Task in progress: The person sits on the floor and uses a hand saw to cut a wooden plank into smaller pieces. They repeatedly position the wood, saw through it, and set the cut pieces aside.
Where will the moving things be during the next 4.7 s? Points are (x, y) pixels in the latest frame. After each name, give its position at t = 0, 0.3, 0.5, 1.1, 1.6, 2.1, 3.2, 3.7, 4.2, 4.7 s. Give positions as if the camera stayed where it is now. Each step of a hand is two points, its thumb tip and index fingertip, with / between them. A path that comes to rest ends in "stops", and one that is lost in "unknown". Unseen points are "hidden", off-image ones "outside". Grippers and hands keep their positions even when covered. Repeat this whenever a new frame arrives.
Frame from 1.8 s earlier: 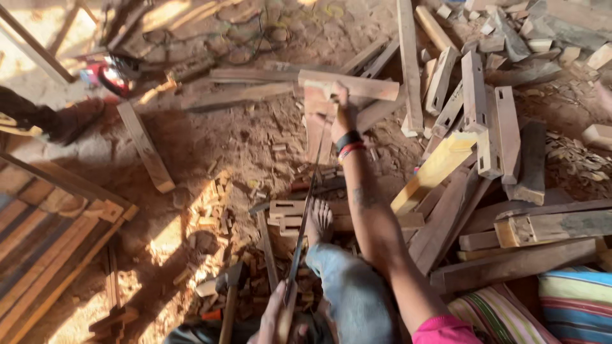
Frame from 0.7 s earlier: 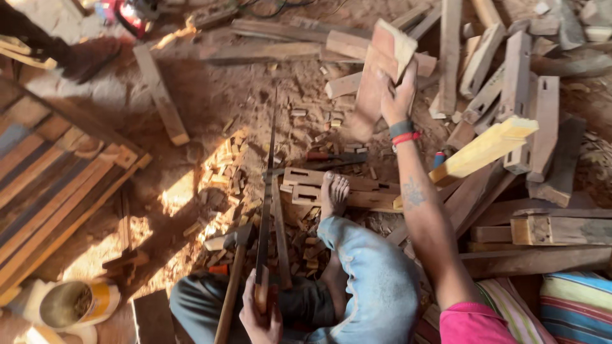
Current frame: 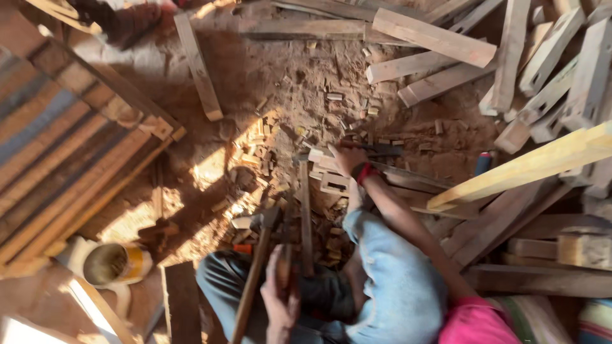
hand saw: (289, 239) (311, 210) (317, 207) (328, 168) (321, 203) (310, 245) (326, 172) (330, 155) (312, 235) (299, 277)
left hand: (291, 271)/(278, 247) (309, 256)/(299, 230) (318, 248)/(309, 223) (330, 192)/(324, 169) (323, 230)/(316, 205) (310, 289)/(303, 257) (317, 209)/(315, 187) (331, 187)/(321, 165) (311, 263)/(306, 233) (302, 305)/(295, 276)
right hand: (336, 157)/(328, 141) (344, 166)/(341, 148) (343, 165)/(338, 148) (345, 165)/(339, 156) (342, 165)/(331, 154) (341, 166)/(343, 159) (340, 161)/(337, 155) (339, 162)/(335, 153) (336, 161)/(340, 153) (337, 163)/(340, 155)

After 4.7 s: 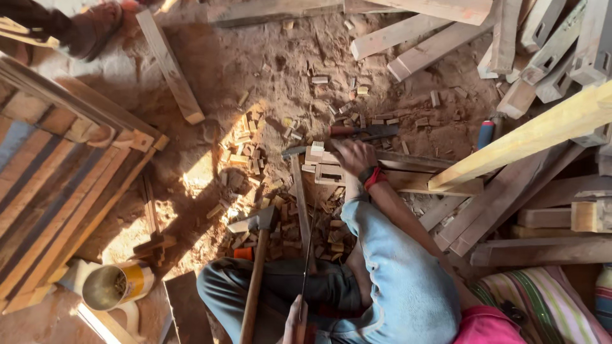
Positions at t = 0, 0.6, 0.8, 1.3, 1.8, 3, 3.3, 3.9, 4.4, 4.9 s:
hand saw: (306, 272) (308, 262) (314, 210) (314, 250) (324, 212) (326, 201) (301, 167) (277, 164) (287, 178) (295, 189)
wide reddish wooden plank: (384, 160) (383, 159) (383, 159) (386, 159) (389, 158) (393, 152) (396, 154) (404, 159) (394, 145) (391, 149)
left hand: (311, 300)/(302, 272) (312, 302)/(301, 274) (317, 243)/(308, 214) (315, 305)/(305, 276) (323, 254)/(317, 225) (329, 238)/(319, 211) (315, 187)/(300, 166) (275, 205)/(268, 191) (294, 230)/(283, 214) (303, 236)/(290, 219)
right hand: (332, 150)/(334, 140) (334, 150)/(333, 138) (335, 150)/(334, 137) (333, 149)/(334, 137) (339, 146)/(339, 135) (343, 143)/(342, 131) (342, 148)/(341, 127) (383, 148)/(376, 133) (356, 133)/(359, 122) (344, 143)/(352, 125)

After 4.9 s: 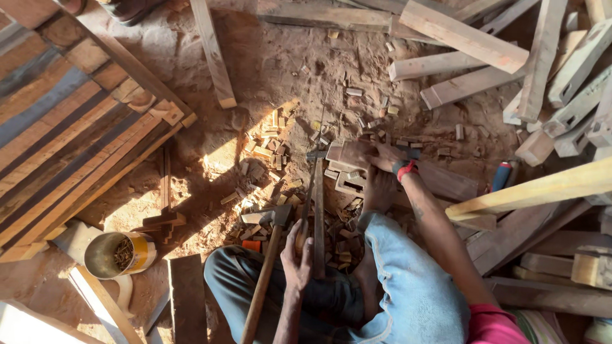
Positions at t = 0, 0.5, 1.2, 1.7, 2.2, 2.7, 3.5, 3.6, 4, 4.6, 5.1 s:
hand saw: (310, 191) (325, 194) (325, 188) (334, 155) (334, 151) (326, 184) (333, 151) (324, 183) (327, 179) (325, 186) (319, 220)
left hand: (310, 239)/(299, 220) (318, 241)/(313, 221) (322, 219)/(316, 198) (326, 192)/(326, 171) (326, 188)/(326, 167) (320, 224)/(317, 200) (329, 186)/(325, 163) (325, 217)/(319, 190) (324, 205)/(322, 181) (324, 215)/(319, 191) (315, 260)/(310, 234)
right hand: (360, 156)/(370, 141) (348, 171)/(341, 142) (353, 173)/(340, 147) (354, 167)/(345, 149) (353, 169)/(342, 148) (361, 168)/(343, 148) (352, 172)/(344, 150) (355, 171)/(343, 149) (357, 170)/(350, 142) (356, 173)/(351, 142) (352, 175)/(350, 143)

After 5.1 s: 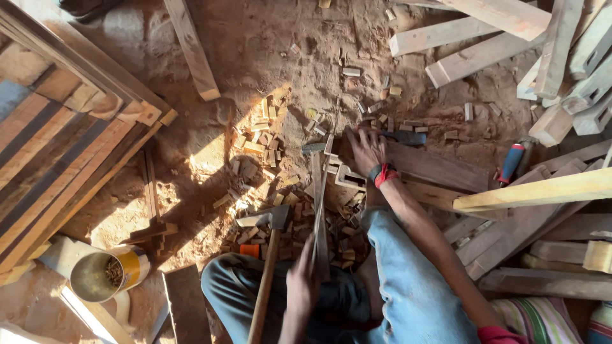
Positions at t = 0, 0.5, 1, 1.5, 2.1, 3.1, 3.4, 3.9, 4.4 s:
hand saw: (319, 215) (320, 208) (324, 186) (335, 133) (323, 191) (313, 201) (326, 165) (319, 181) (310, 232)
left hand: (318, 256)/(311, 231) (314, 269)/(310, 245) (324, 229)/(316, 203) (328, 176)/(325, 153) (326, 227)/(317, 201) (313, 236)/(307, 211) (327, 188)/(321, 166) (321, 208)/(314, 184) (308, 273)/(302, 246)
right hand: (351, 159)/(348, 126) (360, 156)/(350, 126) (351, 158)/(351, 126) (354, 160)/(350, 125) (348, 152)/(353, 124) (346, 147)/(338, 137) (351, 147)/(340, 136) (346, 147)/(340, 137) (349, 150)/(343, 130)

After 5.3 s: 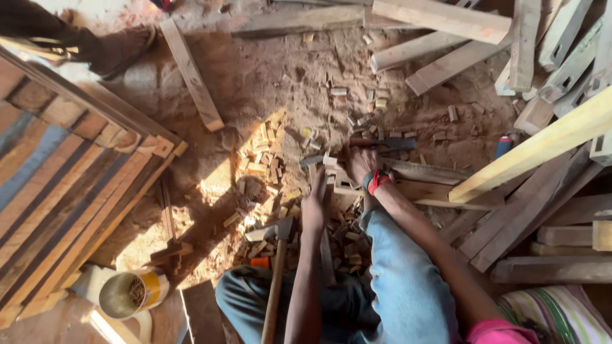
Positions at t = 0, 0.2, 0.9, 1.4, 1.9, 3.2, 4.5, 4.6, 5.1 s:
hand saw: (325, 162) (319, 214) (310, 269) (324, 178) (328, 157) (327, 156) (328, 157) (319, 207) (328, 157)
left hand: (328, 192)/(320, 171) (316, 265)/(311, 236) (313, 303)/(304, 274) (323, 220)/(316, 194) (326, 190)/(320, 168) (327, 181)/(322, 163) (326, 192)/(321, 170) (322, 237)/(313, 214) (327, 185)/(323, 165)
right hand: (342, 160)/(350, 134) (349, 164)/(346, 142) (347, 164)/(347, 144) (342, 162)/(346, 142) (351, 161)/(347, 140) (351, 158)/(347, 136) (352, 166)/(347, 139) (352, 167)/(347, 140) (351, 165)/(342, 146)

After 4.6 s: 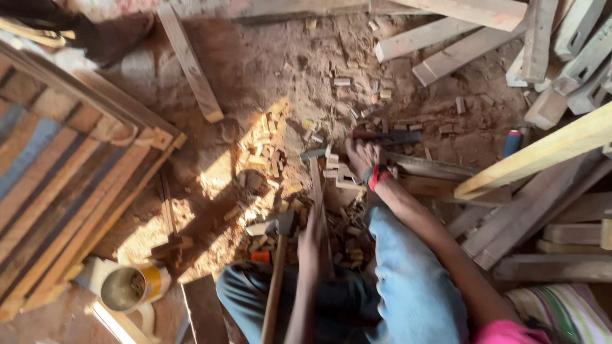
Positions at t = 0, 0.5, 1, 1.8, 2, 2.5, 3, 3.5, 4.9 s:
hand saw: (320, 201) (331, 149) (323, 198) (326, 168) (315, 256) (322, 200) (327, 171) (322, 224) (321, 226)
left hand: (323, 230)/(315, 207) (329, 178)/(325, 158) (323, 225)/(318, 199) (323, 200)/(320, 177) (319, 292)/(310, 267) (327, 231)/(316, 210) (329, 206)/(319, 181) (321, 280)/(315, 253) (323, 249)/(316, 226)

